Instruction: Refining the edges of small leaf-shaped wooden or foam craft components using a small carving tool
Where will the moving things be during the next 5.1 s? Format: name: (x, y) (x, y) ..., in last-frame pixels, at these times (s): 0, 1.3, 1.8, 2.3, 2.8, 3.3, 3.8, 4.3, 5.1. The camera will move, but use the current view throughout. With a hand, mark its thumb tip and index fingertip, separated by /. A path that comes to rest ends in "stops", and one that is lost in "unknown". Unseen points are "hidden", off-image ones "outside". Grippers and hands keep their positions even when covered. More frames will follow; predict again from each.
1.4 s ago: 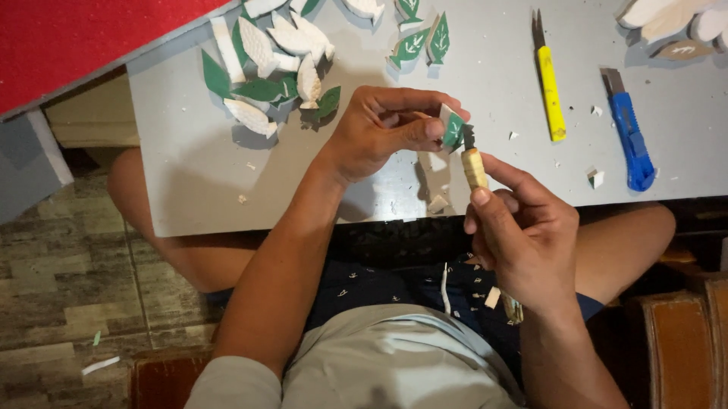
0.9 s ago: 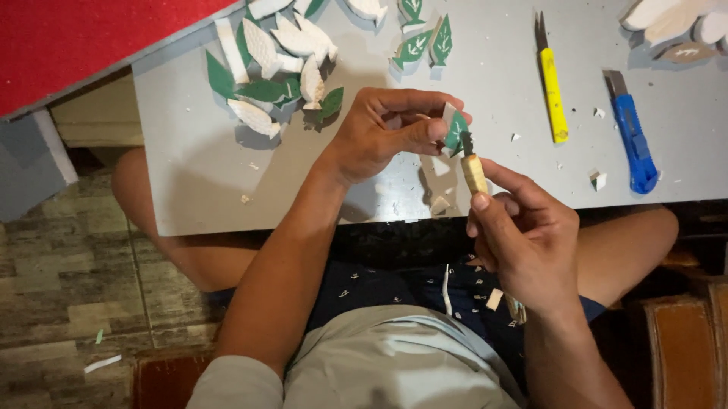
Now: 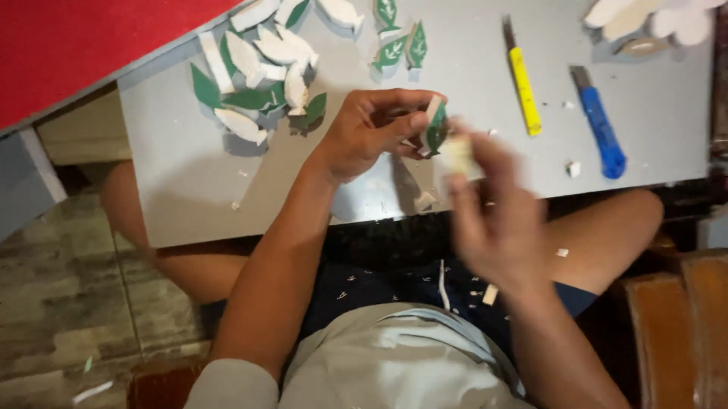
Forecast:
wooden-handled carving knife: (458, 159) (434, 153) (432, 156) (438, 160) (435, 160) (438, 166) stops
green foam leaf with carved veins: (435, 125) (420, 104) (421, 107) (420, 112) (424, 113) (423, 116) stops
left hand: (419, 125)/(436, 100) (404, 104)/(421, 80) (403, 108)/(419, 84) (402, 112)/(419, 87) (406, 115)/(423, 88) (407, 116)/(425, 93) (413, 113)/(436, 101) (413, 118)/(433, 98) (409, 116)/(428, 95)
right hand: (458, 182)/(470, 130) (441, 185)/(443, 133) (439, 186)/(440, 135) (447, 193)/(448, 143) (445, 193)/(444, 142) (450, 197)/(448, 148) stops

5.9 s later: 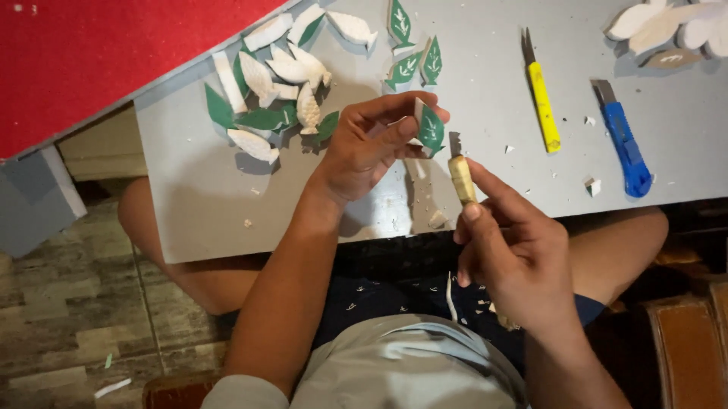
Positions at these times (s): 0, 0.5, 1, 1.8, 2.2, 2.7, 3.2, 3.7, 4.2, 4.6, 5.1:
wooden-handled carving knife: (462, 181) (457, 177) (453, 179) (460, 179) (452, 184) (458, 180) (462, 184) (462, 182) (460, 185) (474, 186) (452, 192)
left hand: (412, 133)/(428, 98) (411, 136)/(428, 103) (412, 137)/(427, 105) (414, 142)/(428, 107) (415, 141)/(428, 106) (414, 142)/(427, 107) (413, 141)/(429, 108) (418, 145)/(432, 112) (419, 147)/(433, 115) (417, 130)/(437, 100) (419, 136)/(437, 106)
right hand: (472, 212)/(467, 164) (463, 208)/(460, 164) (458, 212)/(456, 166) (463, 211)/(466, 164) (458, 215)/(455, 170) (465, 211)/(463, 164) (469, 215)/(467, 169) (470, 212)/(467, 168) (466, 216)/(464, 172) (470, 218)/(479, 164) (454, 220)/(445, 154)

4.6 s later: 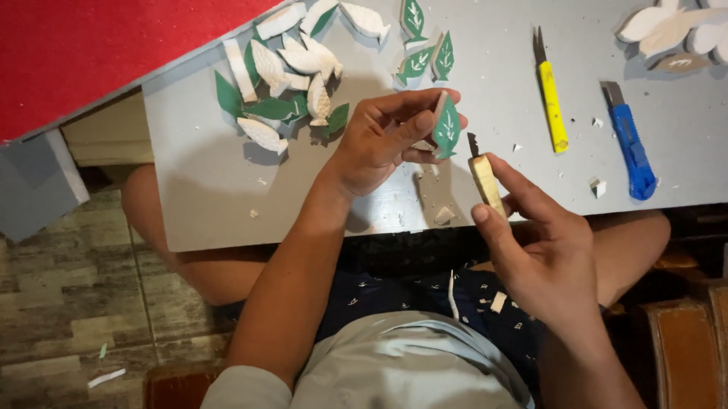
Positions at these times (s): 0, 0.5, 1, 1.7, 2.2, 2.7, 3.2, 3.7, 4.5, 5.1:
wooden-handled carving knife: (486, 183) (463, 188) (467, 184) (465, 184) (467, 187) (469, 190) (483, 193) (465, 187) (477, 182) (474, 179)
green foam leaf with carved veins: (446, 125) (447, 126) (446, 126) (449, 132) stops
left hand: (430, 124)/(450, 95) (431, 131)/(450, 101) (428, 130)/(448, 99) (430, 136)/(452, 108) (435, 141)/(454, 114) (433, 144)/(451, 117) (430, 136)/(450, 109) (429, 137)/(449, 108) (431, 131)/(452, 105) (432, 138)/(452, 109)
right hand: (481, 215)/(491, 161) (464, 217)/(457, 149) (474, 212)/(474, 161) (473, 212)/(472, 166) (478, 218)/(473, 172) (480, 219)/(472, 175) (484, 227)/(482, 179) (479, 209)/(456, 178) (487, 211)/(475, 168) (483, 204)/(469, 164)

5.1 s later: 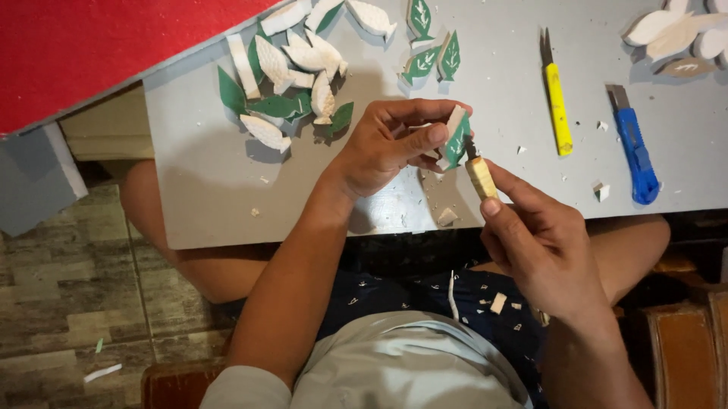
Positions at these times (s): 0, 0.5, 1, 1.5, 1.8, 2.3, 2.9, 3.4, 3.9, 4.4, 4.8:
wooden-handled carving knife: (482, 181) (488, 190) (488, 200) (478, 230) (513, 160) (520, 154) (528, 150) (527, 151) (524, 153) (524, 155) (516, 152)
green foam leaf with carved veins: (455, 137) (456, 139) (454, 137) (454, 135) (454, 125) (444, 115) (434, 1) outside outside (424, 0) (424, 0)
left hand: (441, 139)/(461, 110) (444, 140)/(460, 113) (438, 137)/(459, 110) (439, 132)/(461, 102) (442, 110)/(460, 63) (443, 108)/(451, 71) (412, 36)/outside (420, 1)/outside outside outside (238, 37)/(230, 7)
right hand: (492, 206)/(477, 165) (496, 218)/(483, 177) (482, 232)/(481, 146) (470, 255)/(454, 217) (496, 181)/(481, 152) (498, 175)/(488, 146) (500, 171)/(492, 144) (499, 170)/(491, 143) (496, 172)/(488, 145) (496, 177)/(487, 147) (489, 177)/(480, 150)

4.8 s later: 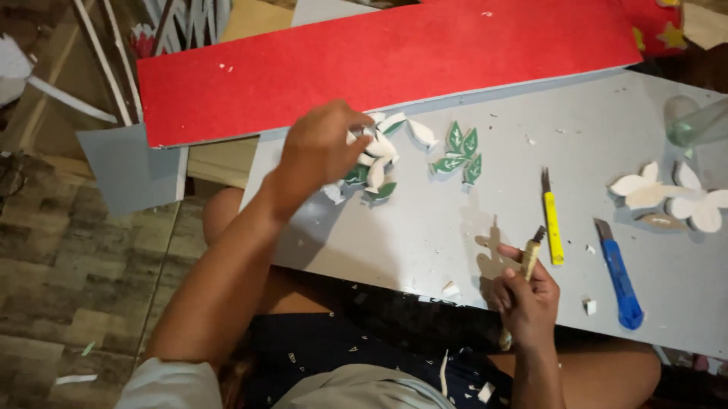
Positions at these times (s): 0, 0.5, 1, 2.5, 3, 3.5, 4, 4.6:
wooden-handled carving knife: (530, 259) (532, 258) (534, 260) (484, 241) (486, 238) (485, 240) stops
plain green and white foam leaf: (422, 133) (429, 133) (463, 131) (468, 211) stops
left hand: (364, 139)/(366, 123) (409, 129)/(413, 132) (447, 145)/(474, 105) (460, 213)/(474, 186) (463, 215)/(478, 190) (461, 215)/(476, 191) (460, 216)/(476, 193) (459, 217)/(481, 196)
right hand: (507, 273)/(503, 252) (510, 270)/(505, 249) (510, 273)/(503, 251) (491, 258)/(489, 218) (492, 256)/(490, 216) (491, 258)/(487, 219) (490, 258)/(487, 217) (483, 258)/(484, 221)

